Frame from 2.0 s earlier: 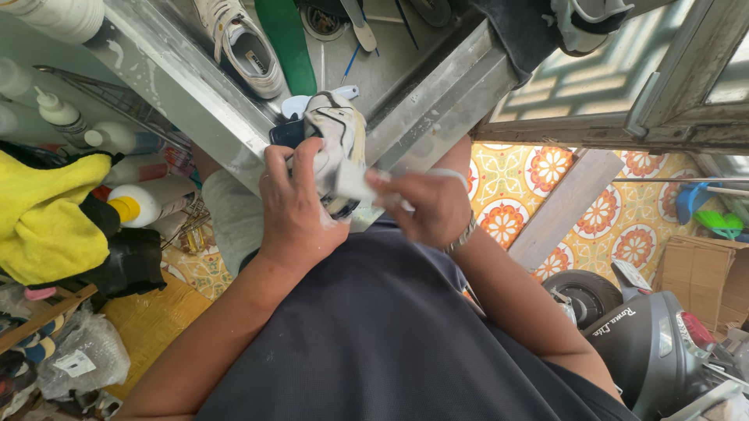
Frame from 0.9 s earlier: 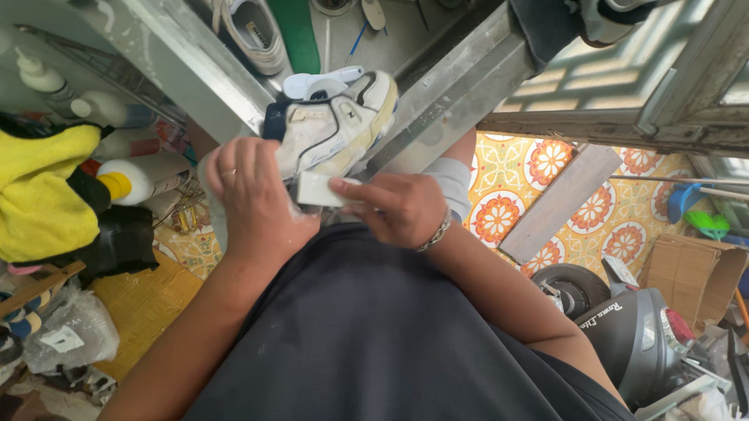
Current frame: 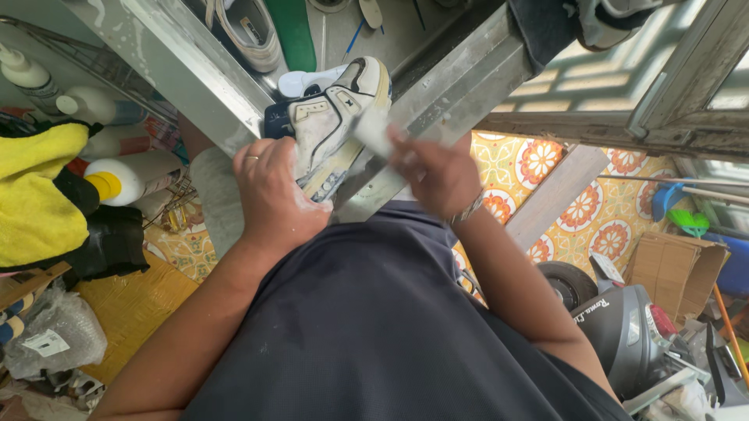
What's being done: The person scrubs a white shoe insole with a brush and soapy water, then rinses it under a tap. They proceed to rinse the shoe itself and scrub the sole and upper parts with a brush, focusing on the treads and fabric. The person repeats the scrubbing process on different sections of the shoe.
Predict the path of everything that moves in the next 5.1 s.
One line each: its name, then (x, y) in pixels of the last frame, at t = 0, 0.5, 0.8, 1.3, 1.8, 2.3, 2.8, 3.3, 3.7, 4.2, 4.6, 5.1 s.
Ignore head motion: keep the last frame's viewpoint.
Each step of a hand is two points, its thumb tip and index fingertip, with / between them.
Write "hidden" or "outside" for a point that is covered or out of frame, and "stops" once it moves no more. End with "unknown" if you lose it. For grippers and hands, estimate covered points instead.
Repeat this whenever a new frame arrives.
white sneaker with navy trim: (325, 131) (332, 139) (325, 153) (324, 155) (322, 156) (322, 159) (325, 174) (331, 159) (332, 167) (374, 173) (362, 172) (326, 179)
white scrub brush with gray bristles: (380, 136) (383, 156) (380, 166) (418, 106) (388, 142) (421, 113) (426, 134) (377, 175) (434, 128) (472, 110) (432, 119) (405, 156)
left hand: (323, 189)/(299, 162) (308, 204)/(306, 156) (289, 213)/(291, 170) (284, 216)/(288, 173) (285, 218)/(291, 172) (274, 221)/(281, 173) (275, 223)/(283, 177) (291, 218)/(294, 174) (293, 224)/(296, 180) (347, 215)/(306, 127) (383, 202)/(376, 138) (371, 214)/(339, 138)
right hand: (398, 168)/(384, 141) (406, 169)/(401, 147) (412, 175)/(405, 147) (421, 138)/(423, 111) (407, 159)/(407, 129) (432, 137)/(434, 112) (432, 165)/(435, 135) (421, 191)/(404, 161) (444, 158)/(448, 135) (413, 213)/(422, 142) (392, 205)/(420, 123) (427, 193)/(428, 140)

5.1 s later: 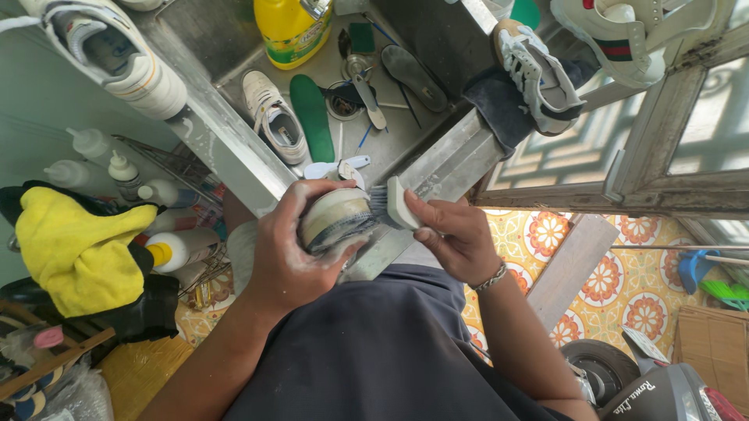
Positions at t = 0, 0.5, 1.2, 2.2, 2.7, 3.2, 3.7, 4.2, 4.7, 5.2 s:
white sneaker with navy trim: (336, 214) (329, 210) (358, 203) (415, 234) (391, 211) (319, 189) (280, 177) (275, 177) stops
white scrub brush with gray bristles: (398, 205) (378, 201) (402, 204) (496, 189) (488, 178) (369, 110) (320, 98) stops
left hand: (368, 240)/(344, 186) (364, 230)/(345, 188) (399, 232)/(370, 156) (418, 228)/(396, 186) (363, 226)/(345, 217) (318, 205)/(317, 185) (249, 200)/(266, 178) (253, 206)/(274, 176) (249, 194)/(269, 170) (194, 184)/(258, 153)
right hand: (413, 229)/(409, 189) (394, 223)/(373, 186) (419, 226)/(399, 186) (469, 232)/(467, 204) (447, 227)/(455, 182) (371, 166)/(352, 128) (339, 149)/(339, 149) (345, 156)/(340, 152) (344, 185)/(351, 181) (362, 178)/(357, 170)

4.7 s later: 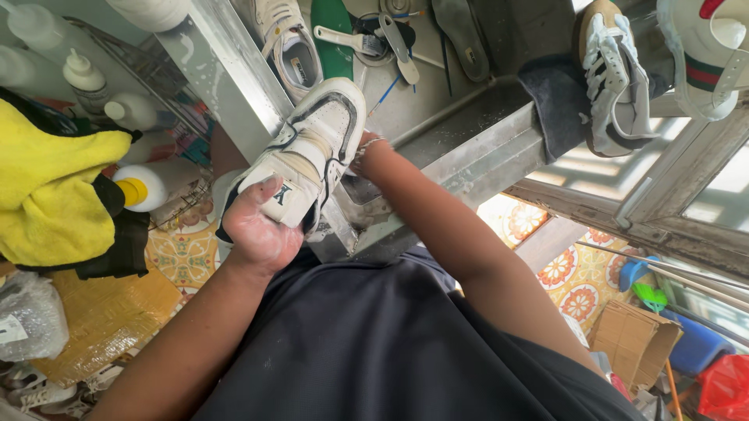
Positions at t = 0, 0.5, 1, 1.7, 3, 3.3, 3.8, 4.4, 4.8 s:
white sneaker with navy trim: (301, 158) (299, 169) (348, 193) (366, 198) (372, 197) (377, 193) (381, 194) (377, 193) (386, 194)
pale blue round-headed brush: hidden (375, 153) (425, 189) (405, 206) (436, 191) (417, 201) (392, 211) (403, 203) (390, 230)
left hand: (268, 179)/(294, 148) (202, 162)/(287, 124) (263, 182)/(346, 154) (287, 181)/(363, 162) (327, 222)/(377, 188) (331, 220)/(383, 181) (334, 216)/(388, 190) (360, 170)/(407, 175) (360, 169)/(410, 177)
right hand: (362, 160)/(369, 155) (390, 167)/(385, 152) (424, 218)/(432, 185) (422, 213)/(433, 194) (429, 209)/(443, 190) (421, 214)/(434, 191) (405, 230)/(415, 205) (403, 229)/(415, 207) (402, 238)/(410, 213)

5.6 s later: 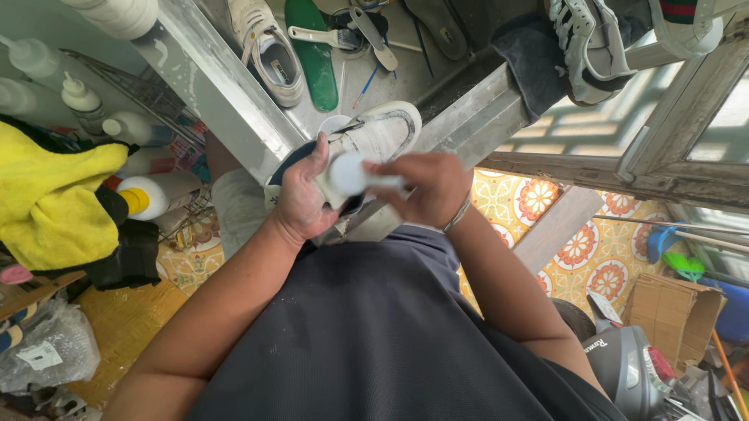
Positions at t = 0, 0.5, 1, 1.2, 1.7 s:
pale blue round-headed brush: (360, 175) (380, 177) (365, 183) (385, 161) (396, 147)
left hand: (318, 135)/(369, 138) (324, 137)/(375, 141) (328, 136)/(379, 144) (327, 137)/(380, 145) (373, 195)/(383, 149)
right hand: (374, 196)/(374, 172) (386, 191)/(380, 166) (379, 203)/(374, 176) (383, 189)/(383, 163) (392, 170)/(402, 147)

